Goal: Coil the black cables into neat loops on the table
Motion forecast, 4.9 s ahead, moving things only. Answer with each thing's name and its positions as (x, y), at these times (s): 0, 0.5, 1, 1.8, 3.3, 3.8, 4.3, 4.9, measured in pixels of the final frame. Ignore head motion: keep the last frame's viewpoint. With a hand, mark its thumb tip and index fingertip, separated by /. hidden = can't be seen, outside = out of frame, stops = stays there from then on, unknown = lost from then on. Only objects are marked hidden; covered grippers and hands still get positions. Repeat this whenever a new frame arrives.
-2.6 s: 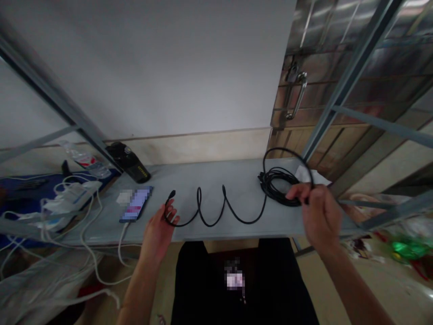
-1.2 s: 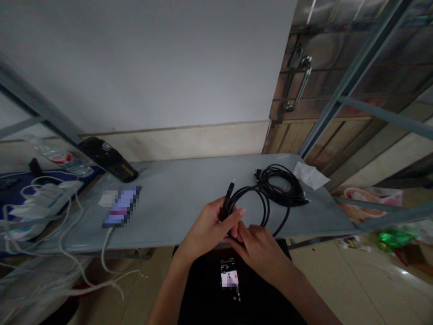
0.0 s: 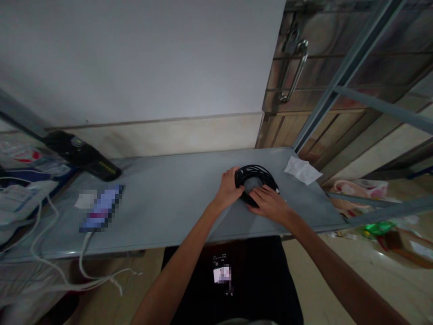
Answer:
bundle of coiled black cables: (257, 185) (195, 191) (210, 187) stops
left hand: (240, 188)/(241, 170) (183, 191)/(178, 178) (199, 177)/(195, 169) (202, 175)/(203, 167) (192, 163)/(192, 169) (185, 161)/(190, 165) (187, 162)/(191, 165) (189, 163)/(192, 166)
right hand: (248, 204)/(249, 198) (189, 220)/(191, 201) (213, 176)/(212, 167) (213, 182)/(212, 166) (228, 159)/(241, 171) (231, 158)/(242, 171) stops

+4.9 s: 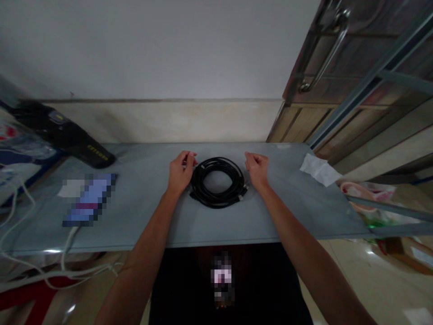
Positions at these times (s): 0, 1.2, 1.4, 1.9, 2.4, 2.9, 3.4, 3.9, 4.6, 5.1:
bundle of coiled black cables: (217, 181) (217, 181) (217, 181) (218, 182) (229, 178) (230, 176) (231, 176) (233, 176) (224, 183) (226, 180)
left hand: (195, 152)/(197, 157) (195, 154)/(198, 157) (195, 154)/(198, 157) (193, 154)/(197, 157) (184, 187)/(185, 182) (172, 192)/(180, 191) (171, 193)/(179, 194) (172, 192)/(180, 194) (172, 191)/(180, 193) (167, 197)/(176, 195)
right hand: (245, 150)/(254, 166) (244, 150)/(253, 166) (243, 151)/(255, 167) (194, 225)/(206, 193) (218, 201)/(227, 193) (219, 200)/(227, 192) (219, 199)/(228, 193) (223, 193)/(229, 192) (215, 177)/(218, 181) (258, 155)/(246, 176)

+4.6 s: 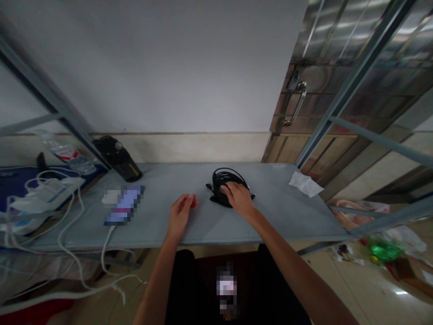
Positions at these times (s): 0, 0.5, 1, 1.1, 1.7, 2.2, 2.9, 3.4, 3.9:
black cable: (228, 181) (232, 171) (239, 205) (240, 207) (225, 223) (229, 237) (229, 227) (228, 245) (232, 237)
left hand: (193, 195)/(197, 199) (192, 197)/(195, 199) (234, 231)/(231, 210) (235, 227)/(232, 209) (238, 236)/(230, 218) (189, 230)/(186, 233) (237, 236)/(225, 221) (225, 233)/(227, 230) (218, 241)/(219, 229)
right hand: (222, 187)/(224, 191) (249, 166)/(244, 180) (234, 221)/(229, 208) (231, 224)/(227, 208) (241, 222)/(226, 216) (301, 213)/(281, 220) (235, 259)/(232, 246) (253, 249)/(248, 256) (276, 237)/(270, 239)

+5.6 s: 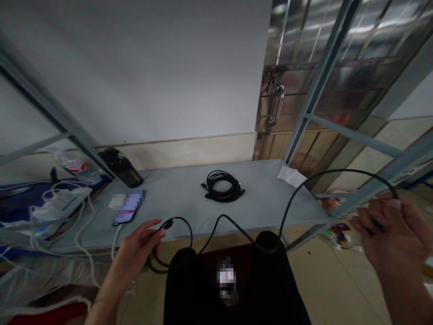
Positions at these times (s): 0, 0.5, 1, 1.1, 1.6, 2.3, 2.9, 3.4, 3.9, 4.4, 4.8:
black cable: (227, 218) (243, 218) (238, 208) (235, 210) (217, 225) (227, 220) (240, 206) (268, 187) (273, 181) stops
left hand: (169, 231)/(164, 223) (135, 208)/(138, 214) (156, 217)/(158, 217) (170, 220)/(172, 220) (202, 217)/(209, 214) (214, 211)/(222, 216) (233, 207)/(231, 215) (226, 201)/(226, 192) (218, 198)/(220, 193) (221, 201)/(220, 192) (221, 201)/(220, 192)

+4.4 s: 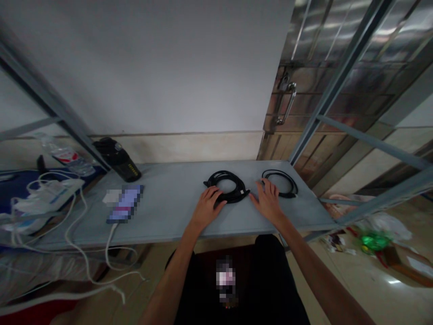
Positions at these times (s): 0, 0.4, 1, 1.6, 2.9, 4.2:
black cable: (279, 184) (279, 183) (270, 183) stops
black cable: hidden hidden hidden hidden (243, 173) (221, 205)
left hand: (225, 201)/(225, 192) (226, 202)/(225, 192) (228, 203)/(227, 194) (222, 201)/(228, 198) (222, 196)/(219, 186) (228, 207)/(231, 215)
right hand: (252, 194)/(256, 184) (260, 192)/(262, 182) (264, 194)/(256, 183) (232, 205)/(230, 193) (250, 182)/(248, 184) (243, 224)/(232, 216)

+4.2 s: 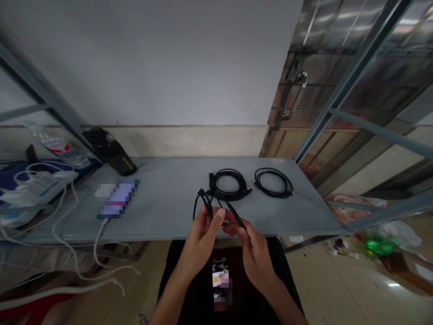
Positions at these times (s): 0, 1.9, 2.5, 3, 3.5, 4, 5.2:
bundle of coiled black cables: (228, 184) (228, 184) (228, 184) (228, 184) (228, 184) (231, 184) (218, 181)
black cable: (216, 206) (189, 214) (236, 204) (277, 177) (278, 178) (274, 180) (275, 182)
right hand: (240, 228)/(229, 218) (195, 237)/(189, 241) (246, 233)/(230, 227) (261, 205)/(260, 208) (282, 196)/(277, 194) (272, 197)/(276, 185) (218, 175)/(220, 177)

